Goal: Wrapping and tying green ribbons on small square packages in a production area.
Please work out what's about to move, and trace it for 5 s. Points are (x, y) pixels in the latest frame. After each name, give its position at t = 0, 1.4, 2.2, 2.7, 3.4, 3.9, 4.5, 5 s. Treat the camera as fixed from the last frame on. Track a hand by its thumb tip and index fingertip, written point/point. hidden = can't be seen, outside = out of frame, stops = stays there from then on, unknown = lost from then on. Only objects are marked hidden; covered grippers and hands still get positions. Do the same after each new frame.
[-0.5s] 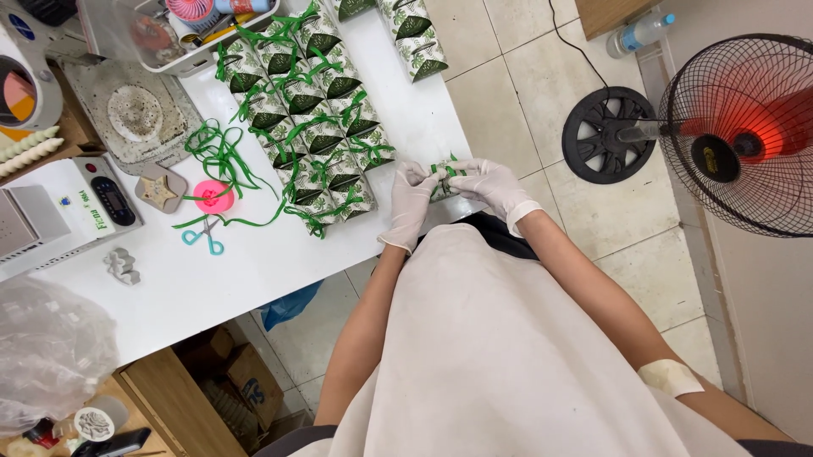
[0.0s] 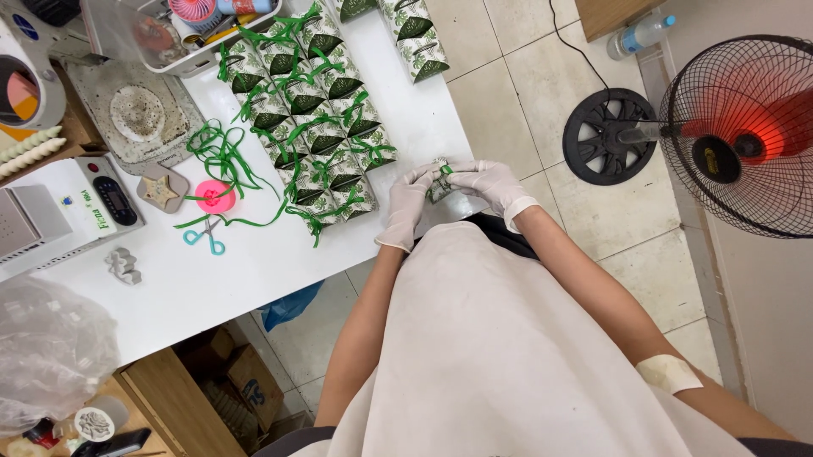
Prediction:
small green and white gift box with green ribbon: (441, 180) (441, 184) (437, 185) (436, 186) (440, 186) (446, 207) (427, 189) (428, 195)
left hand: (430, 175)/(436, 166) (431, 174)/(435, 175) (431, 173)/(435, 172) (441, 178)/(440, 175) (440, 211)/(444, 200) (423, 190)/(427, 185) (427, 189)/(423, 191) (425, 189)/(415, 189)
right hand: (452, 179)/(451, 173) (458, 174)/(463, 152) (448, 183)/(450, 180) (448, 179)/(457, 175) (453, 199)/(440, 187) (438, 183)/(434, 183) (448, 186)/(439, 187) (433, 182)/(432, 184)

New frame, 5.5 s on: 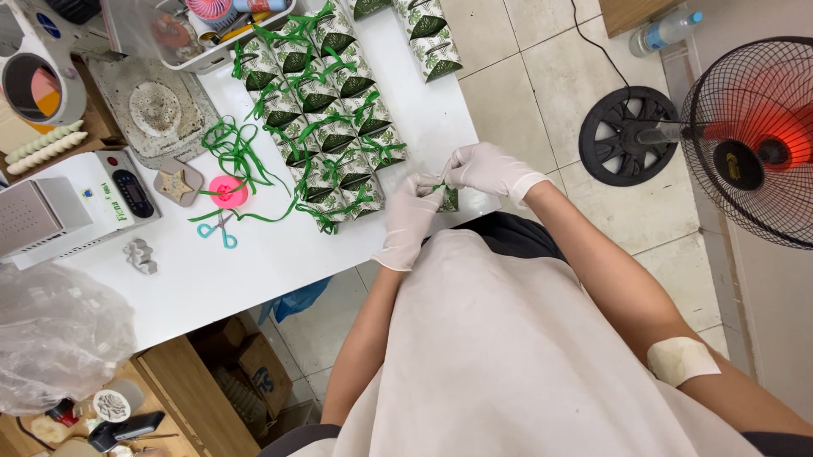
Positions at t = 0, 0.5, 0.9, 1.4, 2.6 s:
small green and white gift box with green ribbon: (442, 194) (439, 194) (435, 193) (433, 180) (446, 207)
left hand: (441, 186)/(437, 182) (443, 193)/(437, 186) (434, 185)/(435, 185) (435, 185)/(433, 176) (421, 173)/(417, 164)
right hand: (450, 175)/(446, 179) (449, 183)/(450, 189) (450, 182)/(450, 187) (453, 183)/(450, 184) (444, 161)/(435, 166)

